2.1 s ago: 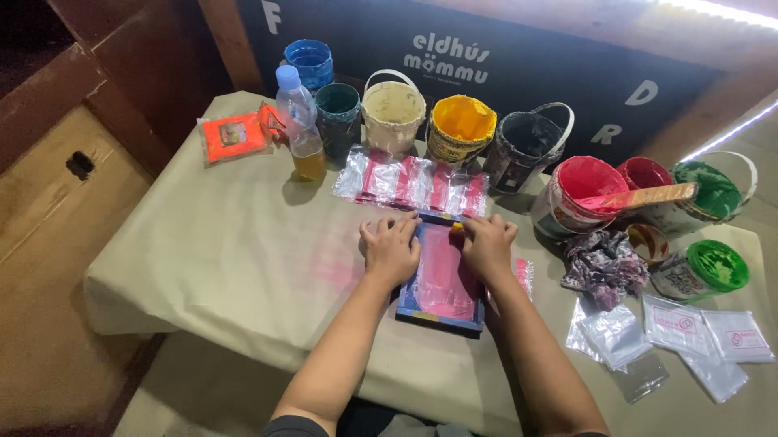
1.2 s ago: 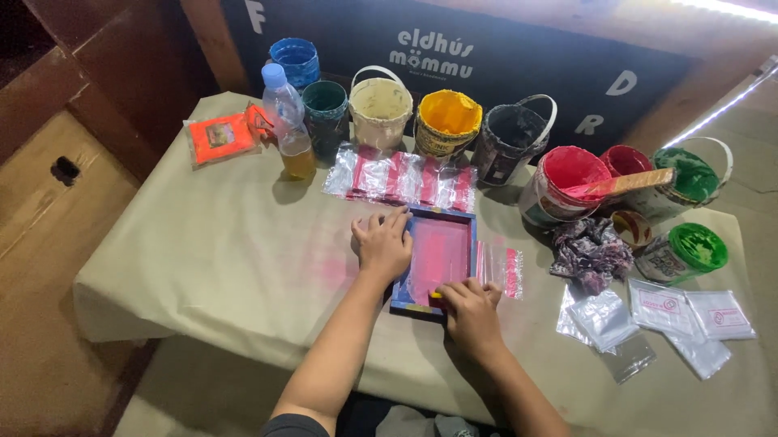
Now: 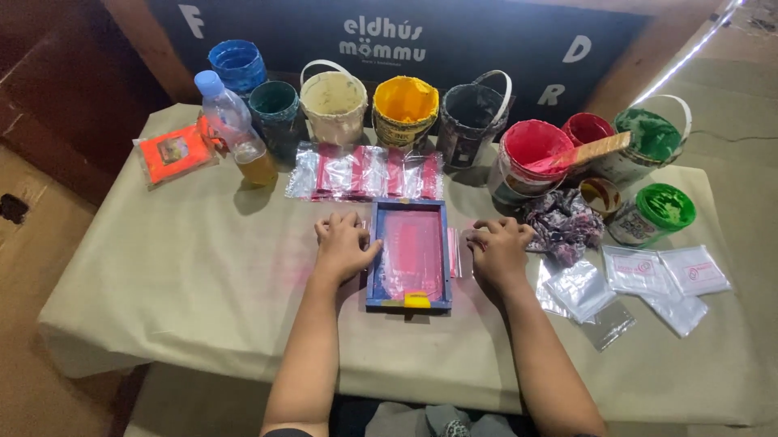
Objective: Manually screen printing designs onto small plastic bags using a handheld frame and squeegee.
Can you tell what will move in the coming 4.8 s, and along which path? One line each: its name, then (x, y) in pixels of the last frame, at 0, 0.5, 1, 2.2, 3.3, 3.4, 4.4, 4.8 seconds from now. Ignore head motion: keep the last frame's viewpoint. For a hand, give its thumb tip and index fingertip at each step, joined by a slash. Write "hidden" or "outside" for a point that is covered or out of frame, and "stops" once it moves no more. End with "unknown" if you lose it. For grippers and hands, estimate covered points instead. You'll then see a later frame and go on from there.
blue wooden screen printing frame: (410, 255) (408, 255) (410, 253) (410, 252) (358, 246) (359, 248) (371, 252) (370, 254)
small yellow squeegee: (417, 301) (414, 299) (414, 298) (411, 298) (357, 296) (358, 298) (373, 298) (370, 300)
left hand: (380, 244)/(364, 250) (378, 242)/(364, 249) (377, 242)/(366, 249) (378, 243)/(365, 251) (326, 237)/(314, 251) (328, 239)/(314, 252) (342, 240)/(328, 252) (338, 241)/(326, 253)
right hand: (475, 241)/(471, 239) (474, 242)/(474, 240) (476, 243)/(476, 242) (477, 243)/(476, 243) (476, 242)/(475, 240) (477, 242)/(475, 240) (429, 273)/(416, 259) (427, 279)/(411, 263)

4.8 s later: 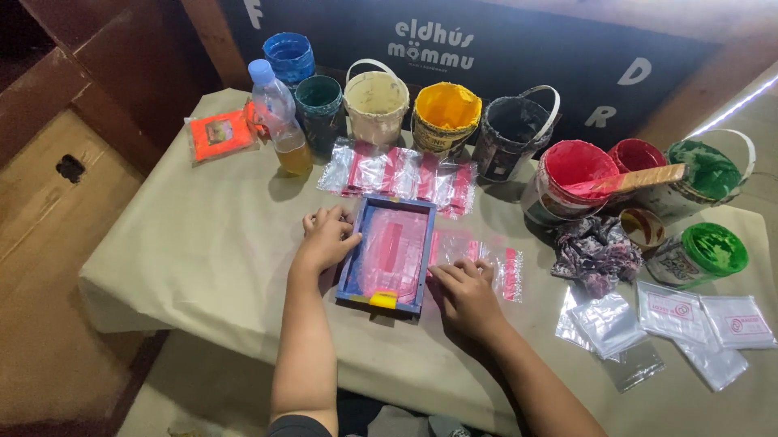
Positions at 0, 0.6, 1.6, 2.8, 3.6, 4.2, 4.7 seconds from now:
small yellow squeegee: (383, 300) (385, 301) (386, 299) (384, 298) (377, 289) (397, 211) (386, 288)
left hand: (360, 237)/(346, 247) (362, 236)/(348, 248) (363, 236)/(348, 248) (360, 238)/(345, 243) (358, 214)/(364, 194) stops
right hand: (443, 288)/(429, 270) (440, 289)/(429, 271) (439, 288)/(429, 269) (443, 286)/(428, 266) (371, 300)/(383, 300) (397, 217)/(394, 212) (391, 295)/(383, 284)

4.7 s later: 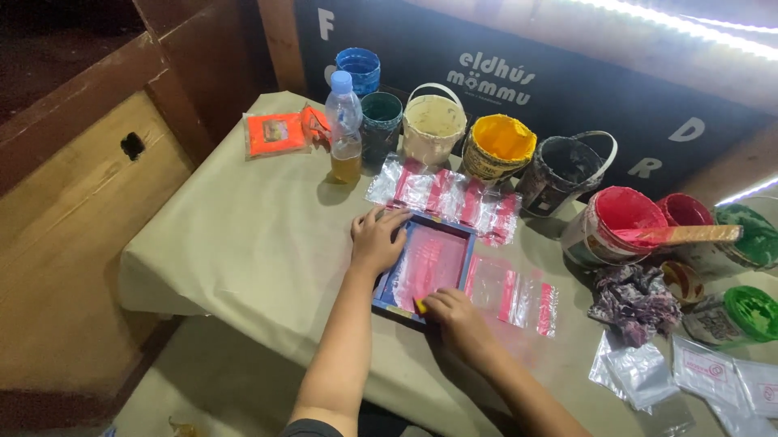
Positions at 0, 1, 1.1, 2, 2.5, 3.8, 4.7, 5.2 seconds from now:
small yellow squeegee: (424, 307) (432, 298) (431, 303) (431, 308) (414, 291) (440, 259) (438, 251) (439, 263)
right hand: (429, 315)/(421, 303) (444, 310)/(428, 297) (442, 314)/(425, 300) (440, 320)/(435, 315) (412, 299)/(412, 296) (447, 268)/(437, 257) (440, 258)/(436, 253) (444, 274)/(437, 267)

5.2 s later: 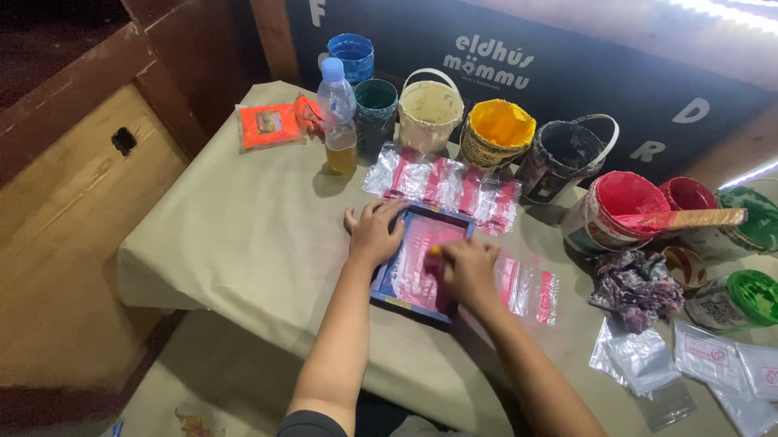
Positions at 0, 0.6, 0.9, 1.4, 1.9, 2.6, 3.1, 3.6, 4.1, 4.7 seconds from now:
small yellow squeegee: (438, 251) (416, 285) (426, 272) (435, 247) (435, 285) (428, 280) (452, 250) (439, 262) (451, 245) (439, 279)
right hand: (443, 263)/(435, 256) (426, 295)/(413, 283) (434, 282)/(423, 276) (444, 257)/(432, 247) (444, 296)/(433, 284) (438, 295)/(427, 279) (458, 262)/(448, 253) (445, 271)/(437, 261) (460, 255)/(452, 250) (446, 290)/(442, 282)

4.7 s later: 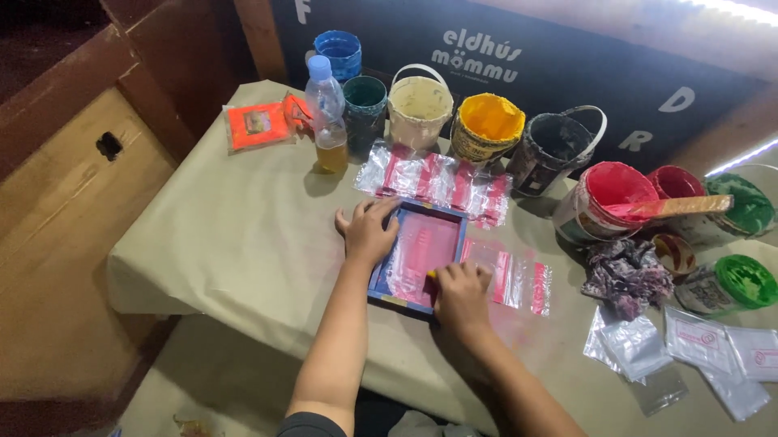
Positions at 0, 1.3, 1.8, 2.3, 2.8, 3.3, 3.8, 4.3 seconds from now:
small yellow squeegee: (434, 276) (417, 243) (437, 244) (431, 247) (436, 241) (426, 255) (430, 233) (416, 265)
right hand: (441, 286)/(437, 279) (417, 251)/(416, 243) (441, 256)/(437, 248) (438, 251)/(428, 244) (440, 250)/(432, 243) (432, 264)/(422, 253) (437, 240)/(430, 234) (419, 274)/(413, 263)

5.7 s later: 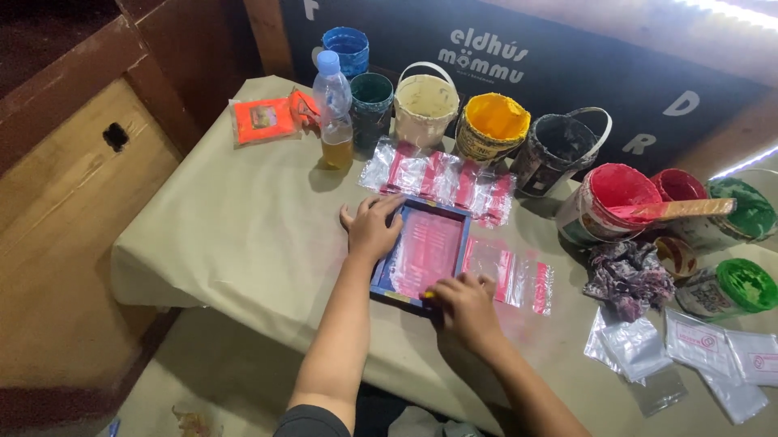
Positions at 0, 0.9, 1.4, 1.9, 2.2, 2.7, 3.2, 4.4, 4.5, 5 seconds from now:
small yellow squeegee: (432, 295) (426, 294) (433, 213) (412, 290) (438, 232) (428, 270) (432, 217) (437, 231) (432, 249) (443, 257)
right hand: (438, 305)/(429, 293) (431, 305)/(428, 299) (436, 220)/(435, 216) (421, 300)/(410, 290) (444, 244)/(437, 234) (435, 281)/(425, 266) (438, 224)/(431, 217) (440, 235)/(433, 229) (438, 257)/(429, 247) (448, 265)/(438, 258)

